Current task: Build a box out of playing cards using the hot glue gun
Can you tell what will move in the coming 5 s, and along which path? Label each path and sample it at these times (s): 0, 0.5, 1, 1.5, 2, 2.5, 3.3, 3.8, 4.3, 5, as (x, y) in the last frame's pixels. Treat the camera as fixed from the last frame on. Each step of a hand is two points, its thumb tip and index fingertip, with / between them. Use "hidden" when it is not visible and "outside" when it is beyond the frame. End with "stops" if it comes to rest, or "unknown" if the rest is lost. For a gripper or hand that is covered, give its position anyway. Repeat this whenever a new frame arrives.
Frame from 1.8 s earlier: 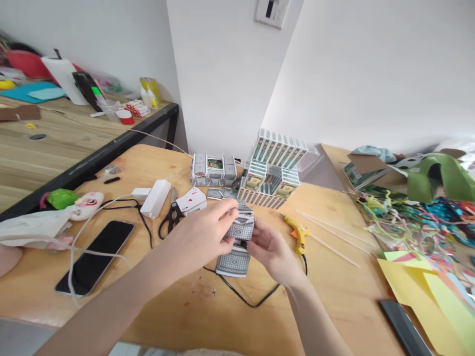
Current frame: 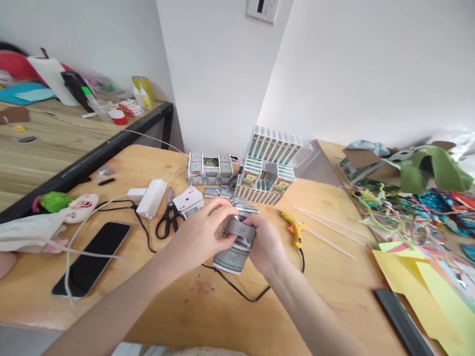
grey patterned playing-card box: (235, 238) (238, 233) (234, 228) (223, 237) (224, 232) (225, 227) stops
yellow hot glue gun: (293, 225) (293, 225) (293, 225) (292, 221) (305, 206) (274, 184) (262, 183) (268, 185) (269, 188) (268, 190)
left hand: (230, 231)/(238, 218) (233, 224)/(239, 215) (225, 217)/(231, 211) (209, 238)/(218, 239) unknown
right hand: (243, 222)/(243, 218) (251, 211)/(244, 209) (289, 233)/(301, 234) (286, 225)/(303, 230) (298, 222)/(311, 220) (270, 203)/(279, 194) (280, 197)/(272, 197) (284, 200)/(276, 199) (287, 204)/(278, 203) (287, 206)/(280, 202)

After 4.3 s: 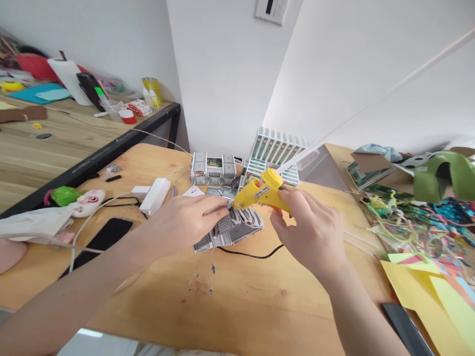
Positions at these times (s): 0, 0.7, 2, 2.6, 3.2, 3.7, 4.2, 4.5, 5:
right hand: (288, 208)/(279, 207) (289, 210)/(281, 206) (277, 205)/(283, 203) (282, 210)/(285, 208) (278, 208)/(283, 210) (289, 208)/(281, 216) (289, 208)/(284, 212) (274, 206)/(285, 211) (284, 206)/(282, 208)

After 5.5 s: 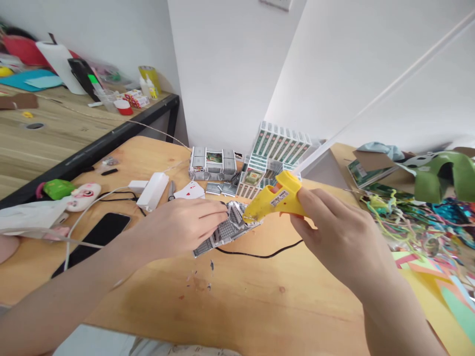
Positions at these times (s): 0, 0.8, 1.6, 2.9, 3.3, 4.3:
grey patterned playing-card box: (226, 228) (227, 228) (227, 227) (226, 225) (232, 213) (242, 202)
yellow hot glue gun: (278, 197) (280, 197) (275, 195) (299, 206) (326, 204) (283, 185)
left hand: (216, 223)/(227, 218) (214, 223)/(228, 218) (215, 223)/(230, 219) (222, 216)/(229, 214) (229, 197)/(229, 194) (244, 179)/(252, 177)
right hand: (296, 208)/(296, 207) (296, 209)/(300, 209) (294, 206)/(293, 206) (319, 219)/(321, 219) (315, 217)/(340, 226) (281, 193)/(286, 195)

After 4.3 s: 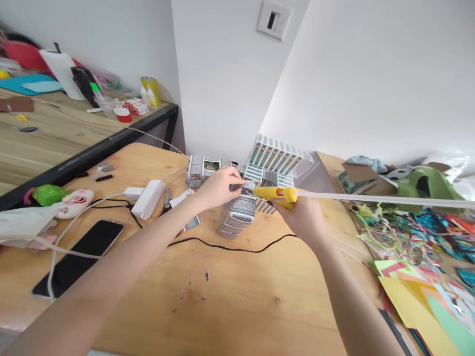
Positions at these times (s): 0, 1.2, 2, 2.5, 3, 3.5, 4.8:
yellow hot glue gun: (278, 195) (276, 195) (273, 194) (266, 196) (275, 194) (278, 194) (286, 195)
left hand: (241, 188)/(248, 186) (242, 188)/(247, 187) (241, 203)/(251, 187) (242, 213)/(251, 185) stops
right hand: (276, 202)/(281, 205) (279, 204)/(278, 205) (277, 204)/(277, 204) (268, 205)/(265, 207) (275, 204)/(271, 204) (275, 203)/(278, 206) (287, 205)/(293, 209)

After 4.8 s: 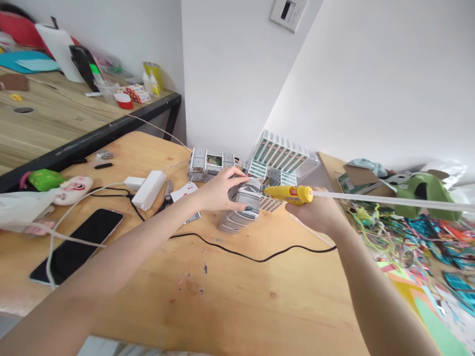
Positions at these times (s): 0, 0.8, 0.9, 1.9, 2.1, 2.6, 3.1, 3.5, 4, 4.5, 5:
grey patterned playing-card box: (242, 206) (242, 207) (242, 207) (234, 209) (232, 210) (227, 218) (220, 225) (227, 222) stops
yellow hot glue gun: (291, 194) (285, 196) (286, 197) (284, 243) stops
right hand: (291, 203)/(297, 208) (287, 206)/(288, 208) (288, 206)/(288, 208) (285, 243)/(287, 247) (256, 244)/(268, 226) (226, 238)/(245, 219) (222, 241)/(237, 223) (225, 237)/(237, 223) (224, 238)/(233, 224) (226, 240)/(231, 227) (224, 241)/(230, 229)

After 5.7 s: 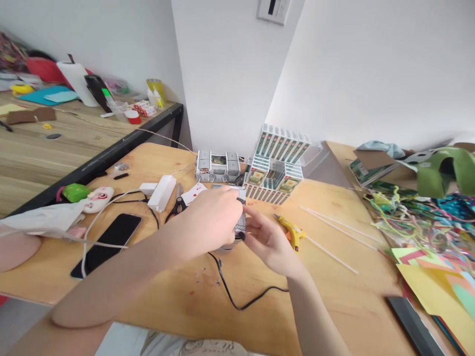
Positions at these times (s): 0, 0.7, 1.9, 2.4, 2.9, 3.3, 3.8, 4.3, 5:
left hand: (224, 223)/(229, 226) (227, 225)/(231, 225) (229, 228)/(232, 227) (225, 228)/(231, 211) (223, 232)/(229, 215) (222, 232)/(227, 216) (223, 232)/(226, 218) (224, 230)/(227, 217) (222, 231)/(226, 212)
right hand: (244, 237)/(239, 208) (241, 238)/(238, 217) (242, 234)/(239, 224) (241, 236)/(239, 215) (239, 237)/(239, 216) (237, 236)/(236, 217) (237, 234)/(236, 218) (238, 234)/(235, 219) (241, 233)/(239, 218)

